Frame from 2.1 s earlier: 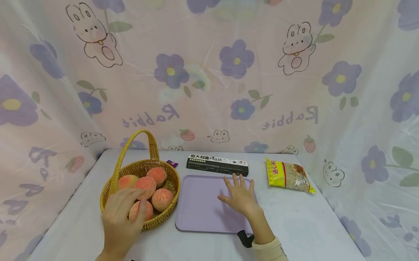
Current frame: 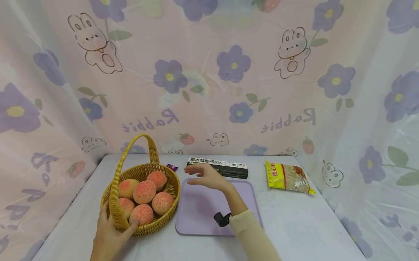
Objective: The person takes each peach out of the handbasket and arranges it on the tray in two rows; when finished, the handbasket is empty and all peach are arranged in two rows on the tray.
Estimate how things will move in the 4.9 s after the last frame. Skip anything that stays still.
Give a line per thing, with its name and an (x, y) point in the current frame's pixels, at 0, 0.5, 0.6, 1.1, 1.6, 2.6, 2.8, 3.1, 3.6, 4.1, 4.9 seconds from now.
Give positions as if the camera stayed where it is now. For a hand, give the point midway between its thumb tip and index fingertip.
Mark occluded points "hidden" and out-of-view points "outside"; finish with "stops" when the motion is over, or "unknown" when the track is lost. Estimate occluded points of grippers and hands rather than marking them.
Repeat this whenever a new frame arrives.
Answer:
pink and yellow peach: (145, 191) (145, 191) (145, 191) (145, 191) (145, 191) (143, 192) (143, 192) (144, 192) (143, 192) (157, 177) (192, 180)
right hand: (187, 177) (165, 175) (161, 175) (152, 173) (150, 173) (139, 189) (138, 192) (138, 193) (140, 191) (155, 174) (190, 179)

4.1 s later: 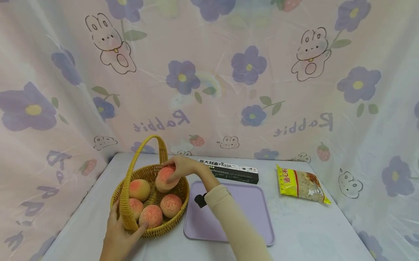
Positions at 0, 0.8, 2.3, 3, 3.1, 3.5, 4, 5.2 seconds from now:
pink and yellow peach: (167, 179) (203, 183) (204, 189) stops
right hand: (165, 176) (199, 182) (198, 189) (196, 186) (197, 185) (197, 181) (192, 172) (158, 176)

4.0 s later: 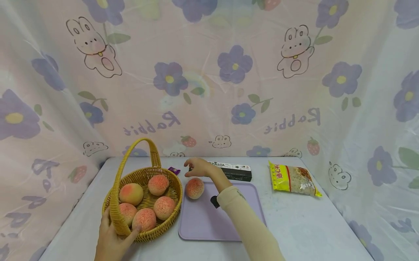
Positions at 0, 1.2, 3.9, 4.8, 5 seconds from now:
pink and yellow peach: (158, 185) (158, 185) (160, 191) (177, 177) (198, 178)
right hand: (185, 173) (150, 179) (160, 188) (178, 176) (199, 177)

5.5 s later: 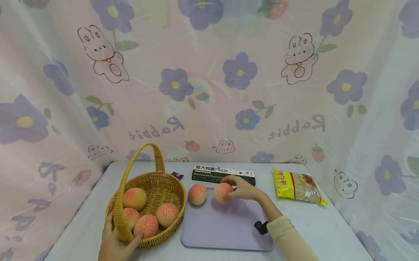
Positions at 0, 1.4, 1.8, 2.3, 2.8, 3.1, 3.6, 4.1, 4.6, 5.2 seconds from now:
pink and yellow peach: (168, 215) (168, 215) (168, 215) (168, 215) (168, 215) (168, 215) (166, 215) (166, 211) (162, 200) (171, 191)
right hand: (224, 191) (221, 191) (198, 182) (164, 200) (155, 211) (158, 215) (163, 217) (161, 214) (158, 201) (168, 190)

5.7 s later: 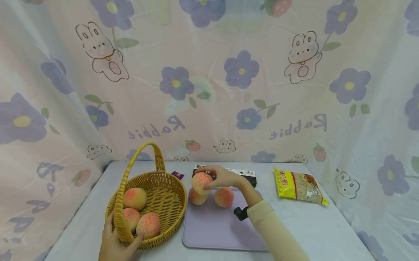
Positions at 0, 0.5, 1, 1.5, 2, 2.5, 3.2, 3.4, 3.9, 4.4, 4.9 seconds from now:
pink and yellow peach: (202, 183) (234, 182) (251, 190) (251, 197) stops
right hand: (200, 182) (233, 180) (250, 187) (250, 194) (250, 197) (250, 196) (245, 189) (238, 185) (206, 182) (172, 196) (147, 211)

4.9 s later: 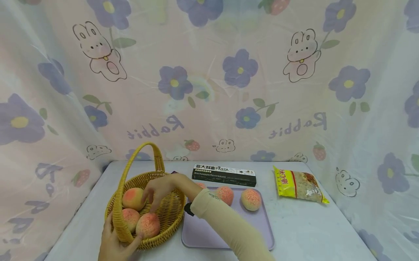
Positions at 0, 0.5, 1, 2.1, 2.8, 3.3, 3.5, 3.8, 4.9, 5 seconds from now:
pink and yellow peach: (148, 225) (148, 225) (150, 227) (150, 228) (149, 226) (153, 208) (160, 204) (178, 203) (199, 226) (199, 227)
right hand: (146, 211) (143, 226) (144, 230) (147, 233) (143, 230) (151, 207) (159, 201) (177, 201) (197, 227) (198, 227)

